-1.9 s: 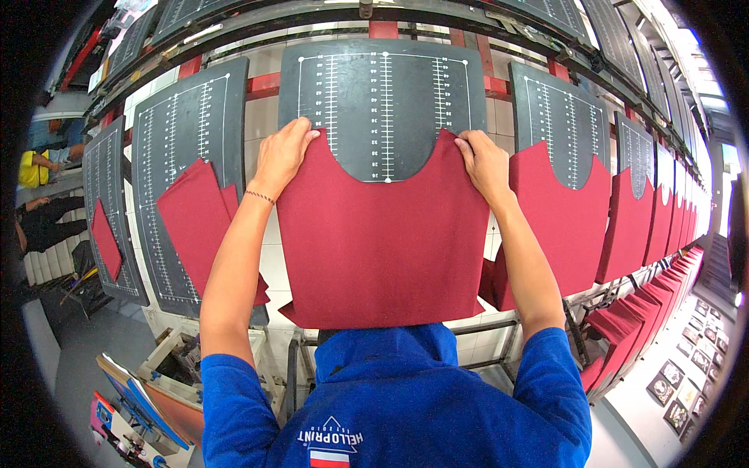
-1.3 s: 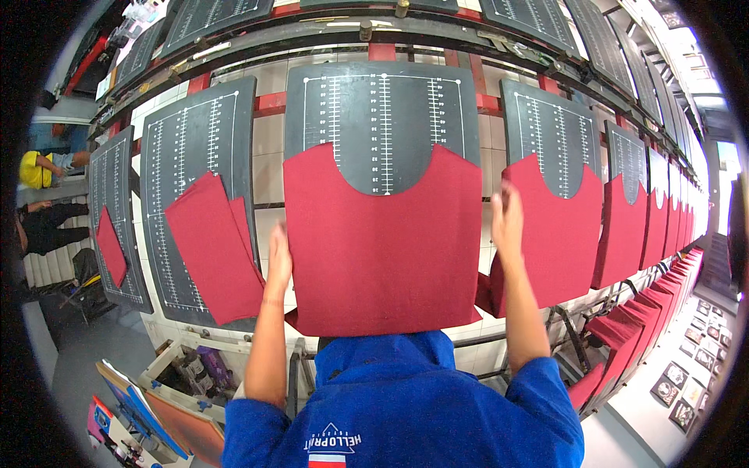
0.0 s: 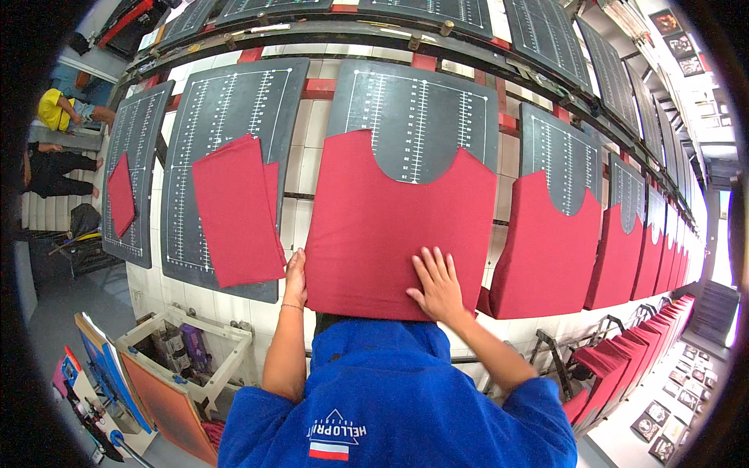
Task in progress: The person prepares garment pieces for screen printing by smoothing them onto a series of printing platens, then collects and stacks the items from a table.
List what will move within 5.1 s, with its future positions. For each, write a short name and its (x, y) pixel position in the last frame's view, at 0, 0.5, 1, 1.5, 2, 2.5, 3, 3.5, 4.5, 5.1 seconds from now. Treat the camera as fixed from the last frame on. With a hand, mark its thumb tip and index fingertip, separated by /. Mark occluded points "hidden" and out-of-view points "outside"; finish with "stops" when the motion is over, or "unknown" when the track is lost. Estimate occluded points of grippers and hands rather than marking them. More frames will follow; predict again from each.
maroon shirt panel: (239, 213) (239, 213) (239, 213) (239, 213) (234, 204) (215, 220) (206, 223) (209, 215) (179, 234) (68, 245)
left hand: (300, 249)/(313, 248) (306, 254)/(319, 253) (297, 299)/(307, 305) (264, 320)/(268, 323) (272, 189)/(267, 189) (184, 218)/(189, 219) (164, 234)/(165, 232) (255, 228)/(254, 226) (119, 223)/(127, 218) unknown
right hand: (414, 283)/(427, 249) (355, 292)/(337, 258) (388, 315)/(368, 284) (421, 306)/(423, 273) (288, 237)/(294, 214) (228, 269)/(234, 261) (288, 253)/(305, 240) (287, 248)/(294, 247) (260, 185)/(268, 172) (122, 280)/(114, 251)

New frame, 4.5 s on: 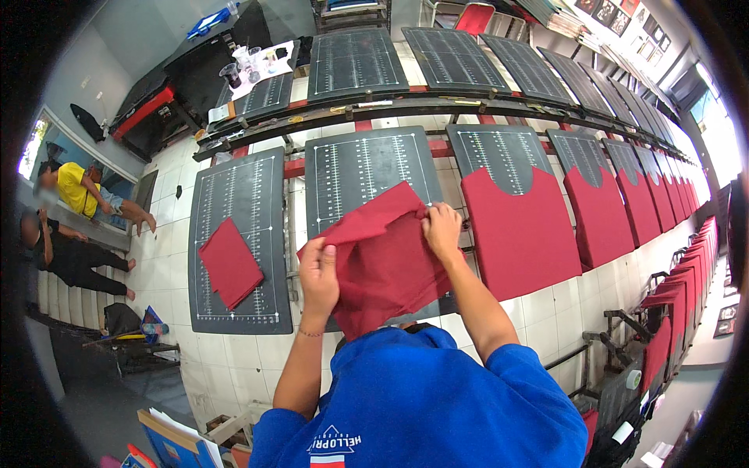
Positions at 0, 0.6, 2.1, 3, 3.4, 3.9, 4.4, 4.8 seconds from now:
maroon shirt panel: (380, 260) (331, 221) (361, 220) (374, 257) (333, 114) (371, 241) (380, 240) (371, 237)
left hand: (326, 244)/(329, 242) (189, 134)/(203, 130) (58, 109)/(73, 82) (201, 225)/(209, 197) (121, 159)/(128, 131) (270, 295)/(267, 278) (309, 304)/(311, 298) (297, 327)/(303, 322)
right hand: (428, 217)/(434, 205) (344, 303)/(352, 259) (645, 224)/(626, 202) (587, 160)/(563, 149) (642, 129)/(622, 111) (506, 301)/(499, 293) (482, 326)/(484, 325) (463, 283)/(451, 286)

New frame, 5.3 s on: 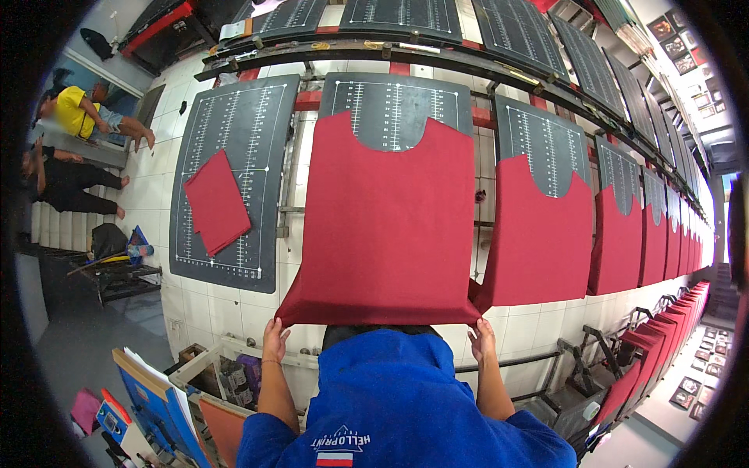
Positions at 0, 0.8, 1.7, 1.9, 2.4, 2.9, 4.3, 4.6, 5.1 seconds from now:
maroon shirt panel: (386, 228) (394, 260) (386, 239) (383, 242) (380, 232) (381, 229) (380, 235) stops
left hand: (277, 318)/(281, 317) (284, 333)/(286, 334) (317, 148)/(311, 144) (315, 151)/(307, 156) (310, 134)/(308, 134) (316, 131)/(310, 131) (275, 248)/(271, 246) (261, 252)/(259, 255) (278, 245)/(275, 237)
right hand: (479, 320)/(477, 319) (470, 343)/(470, 343) (447, 165)/(451, 146) (446, 164)/(448, 153) (450, 147)/(453, 147) (445, 140)/(449, 140) (476, 266)/(473, 265) (492, 284)/(493, 288) (496, 270)/(499, 268)

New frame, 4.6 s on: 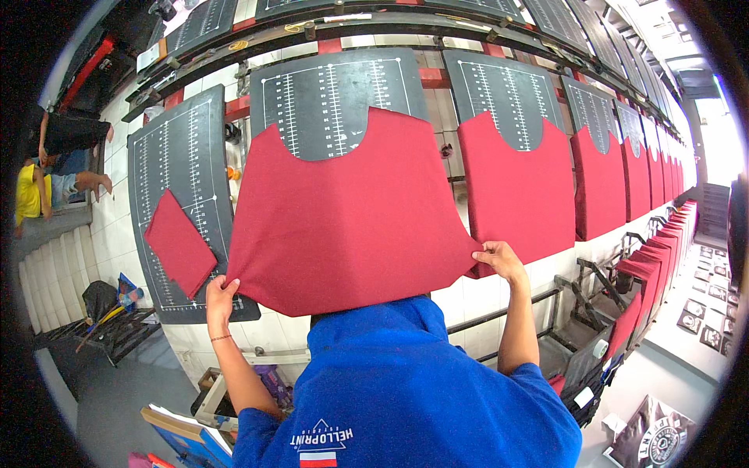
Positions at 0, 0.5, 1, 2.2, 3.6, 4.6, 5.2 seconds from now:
left hand: (236, 279)/(235, 281) (249, 271)/(243, 263) (263, 255)/(285, 249) (276, 255)/(288, 252) (380, 217)/(363, 191) (159, 230)/(159, 231) (153, 229)/(154, 228)
right hand: (475, 255)/(478, 257) (477, 240)/(480, 237) (405, 226)/(402, 199) (333, 317)/(307, 287) (400, 292)/(387, 263) (178, 245)/(168, 229) (157, 231)/(146, 219)

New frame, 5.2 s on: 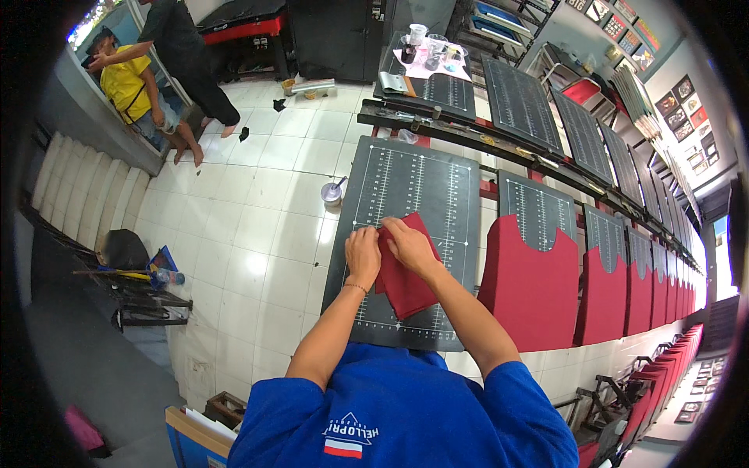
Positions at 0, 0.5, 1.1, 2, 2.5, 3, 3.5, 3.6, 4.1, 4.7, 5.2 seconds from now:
maroon shirt panel: (408, 269) (422, 273) (452, 249) (580, 291) (559, 202) (559, 126) (415, 252) (405, 258) (398, 273) (397, 287) (396, 292)
left hand: (377, 235)/(376, 235) (408, 243)/(413, 238) (439, 241)/(433, 236) (574, 281)/(586, 248) (328, 60)/(334, 53) (174, 32)/(206, 27) (294, 319)/(299, 324) (302, 330)/(302, 330) (309, 328)/(316, 329) (312, 323)/(314, 323) (316, 312)/(319, 310)
right hand: (391, 241)/(385, 223) (424, 240)/(422, 234) (508, 238)/(504, 236) (656, 230)/(655, 224) unknown

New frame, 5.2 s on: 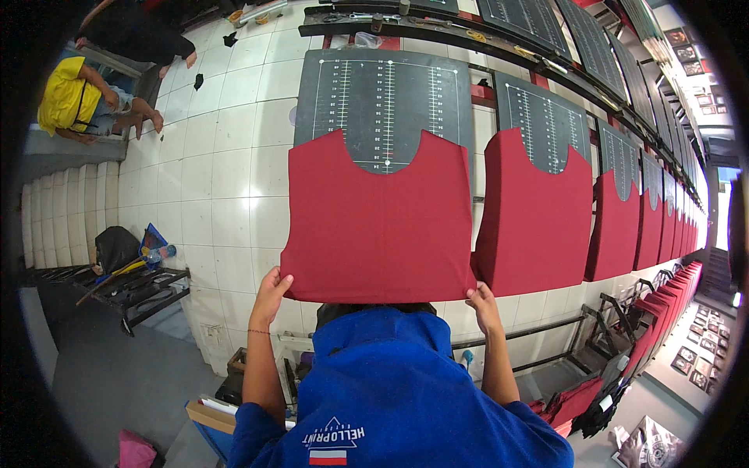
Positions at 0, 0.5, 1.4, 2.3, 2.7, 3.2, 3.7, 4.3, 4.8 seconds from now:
left hand: (290, 275)/(295, 269) (264, 254)/(265, 249) (335, 142)/(325, 142) (330, 135)/(318, 128) (286, 256)/(289, 262) (284, 252)/(287, 260) (289, 250)/(292, 255) (289, 251)/(291, 248) (305, 269)/(290, 253)
right hand: (470, 291)/(466, 287) (471, 286)/(476, 285) (453, 153)/(460, 152) (469, 132)/(480, 138) (474, 260)/(465, 262) (479, 262)/(478, 266) (378, 284)/(378, 248) (358, 320)/(336, 287) (329, 302)/(312, 269)

